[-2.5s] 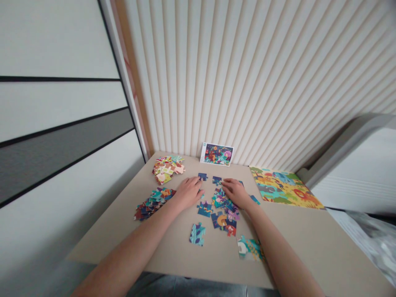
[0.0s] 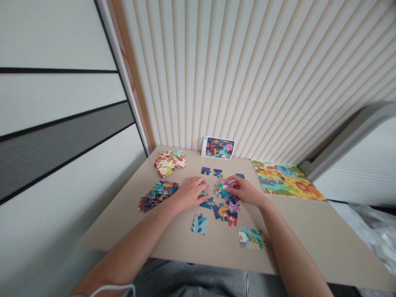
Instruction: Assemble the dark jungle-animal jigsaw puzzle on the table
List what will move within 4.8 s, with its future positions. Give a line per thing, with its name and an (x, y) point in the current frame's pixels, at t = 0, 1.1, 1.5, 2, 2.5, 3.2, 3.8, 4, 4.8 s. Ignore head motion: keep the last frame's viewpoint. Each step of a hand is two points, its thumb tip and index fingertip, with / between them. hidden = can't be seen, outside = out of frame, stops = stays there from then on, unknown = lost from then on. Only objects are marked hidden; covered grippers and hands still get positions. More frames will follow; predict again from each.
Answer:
teal puzzle piece with white and purple patches: (222, 191) (220, 194) (217, 192) (224, 179) (223, 191) (248, 212) (248, 212) (248, 212) hidden
blue puzzle piece with yellow markings: (207, 203) (207, 191) (207, 190) (204, 184) (202, 183) (207, 187) (207, 189) (208, 189) (211, 188)
blue puzzle piece with leaf pattern: hidden hidden hidden hidden hidden hidden (239, 192) (238, 186) (218, 179)
left hand: (209, 197)/(208, 189) (209, 196)/(209, 185) (208, 195)/(210, 185) (206, 189)/(206, 180) (204, 186)/(204, 177) (209, 192)/(210, 179) (210, 194)/(212, 181) (211, 194)/(213, 181) (218, 195)/(217, 188)
right hand: (226, 189)/(226, 184) (224, 190)/(226, 192) (219, 188)/(221, 190) (229, 177)/(229, 179) (227, 187)/(227, 188) (247, 203)/(248, 205) (237, 205)/(237, 199) (238, 194)/(238, 191) (220, 184)/(221, 178)

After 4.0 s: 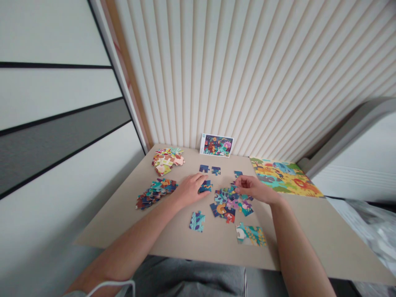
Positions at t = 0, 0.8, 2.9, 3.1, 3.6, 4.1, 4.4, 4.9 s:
blue puzzle piece with leaf pattern: (236, 183) (216, 177) (215, 179) (215, 184) (216, 187) (216, 181) stops
left hand: (209, 191)/(210, 178) (216, 193)/(215, 185) (215, 187)/(214, 187) (215, 188)/(215, 186) (213, 189)/(211, 187) (210, 183)/(208, 179) stops
right hand: (236, 191)/(236, 189) (217, 182)/(219, 175) (217, 180)/(216, 184) (218, 182)/(218, 187) (214, 186)/(213, 188) (215, 184)/(215, 182) stops

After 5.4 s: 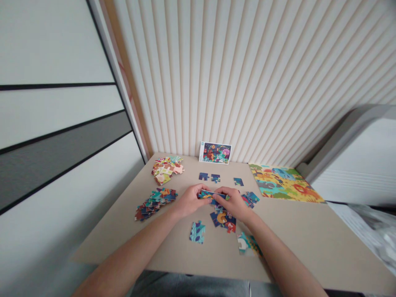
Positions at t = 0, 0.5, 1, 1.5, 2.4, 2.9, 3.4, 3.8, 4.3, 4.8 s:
blue puzzle piece with yellow markings: (205, 194) (206, 195) (229, 176) (224, 181) (214, 185) stops
blue puzzle piece with leaf pattern: (218, 195) (219, 196) (236, 183) (231, 187) (221, 186) stops
navy edge puzzle piece: (215, 178) (215, 178) (215, 178) (215, 178) (210, 173) stops
left hand: (213, 200)/(211, 193) (214, 200)/(212, 194) (206, 193)/(208, 189) (205, 187)/(213, 180) (208, 182)/(212, 178) (214, 195)/(217, 193) (202, 183)/(205, 178) (201, 183)/(204, 179) (201, 183)/(204, 177) (201, 184)/(206, 175)
right hand: (215, 195)/(213, 198) (215, 195)/(214, 198) (236, 177)/(235, 180) (231, 181)/(230, 185) (219, 184)/(219, 183) (218, 184)/(220, 181) (236, 178)/(234, 178) (227, 179)/(224, 176) (211, 178)/(209, 170) (209, 176)/(207, 174)

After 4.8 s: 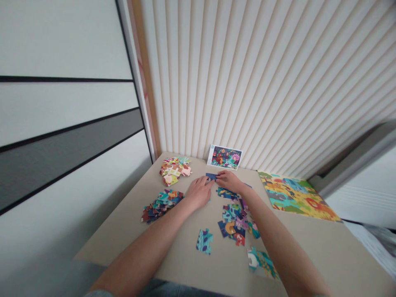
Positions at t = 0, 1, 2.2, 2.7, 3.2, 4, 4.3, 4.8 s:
teal puzzle piece with orange leaf: hidden hidden (206, 202) (206, 202) (206, 202) (209, 202) (212, 204) (218, 204)
purple puzzle piece: (246, 205) (246, 205) (249, 197) (254, 191) (248, 200) stops
left hand: (210, 189)/(214, 180) (208, 188)/(213, 179) (205, 205)/(210, 196) (206, 206)/(210, 196) (208, 206)/(214, 195) (205, 204)/(210, 200) (207, 202)/(215, 200) (214, 202)/(216, 194)
right hand: (217, 181)/(215, 179) (259, 194)/(256, 193) (253, 196)/(253, 195) (260, 190)/(258, 188) (253, 197)/(251, 197) (256, 196)/(253, 195) stops

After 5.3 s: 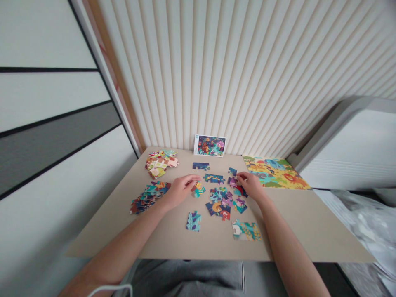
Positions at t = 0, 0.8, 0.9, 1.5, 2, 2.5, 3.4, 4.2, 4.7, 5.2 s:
teal puzzle piece with white and purple patches: (241, 206) (241, 206) (241, 206) (245, 206) (227, 231) (224, 231) (227, 230) stops
teal puzzle piece with orange leaf: (199, 190) (198, 196) (198, 196) (216, 230) (218, 231) (215, 232) (217, 231) (216, 228) stops
cluster of colorful animal puzzle pieces: (220, 204) (220, 204) (220, 204) (220, 204) (220, 204) (220, 204) (220, 204) (219, 201) (216, 194) (217, 195)
left hand: (196, 182)/(201, 179) (199, 187)/(203, 186) (200, 188)/(203, 187) (217, 218)/(222, 220) (212, 246)/(222, 237) (207, 248)/(218, 239) (214, 253)/(221, 234) (217, 258)/(220, 235) stops
right hand: (239, 177)/(237, 177) (240, 183)/(238, 184) (240, 192)/(240, 194) (248, 205)/(250, 205) (231, 229)/(232, 228) (228, 229)/(232, 233) (251, 240)/(243, 230) (225, 217)/(219, 209) (221, 209)/(217, 199) (258, 185)/(254, 185)

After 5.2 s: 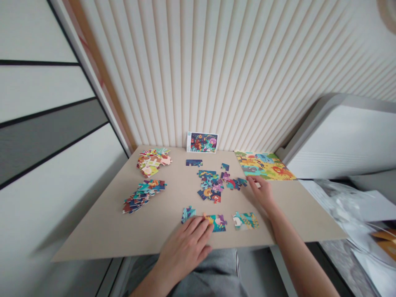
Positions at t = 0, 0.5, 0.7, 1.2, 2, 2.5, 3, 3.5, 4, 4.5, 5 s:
purple puzzle piece: (225, 176) (225, 176) (225, 176) (225, 176) (225, 176) (224, 176) (234, 187) (225, 214) stops
right hand: (249, 178)/(246, 178) (243, 184)/(240, 185) (243, 184)/(240, 185) (241, 185)/(238, 187) (238, 186)/(235, 181) (225, 180)/(223, 172) (238, 185)/(238, 181) (231, 212)/(233, 217) (231, 220)/(229, 212) (231, 220)/(228, 212) (227, 218)/(227, 209)

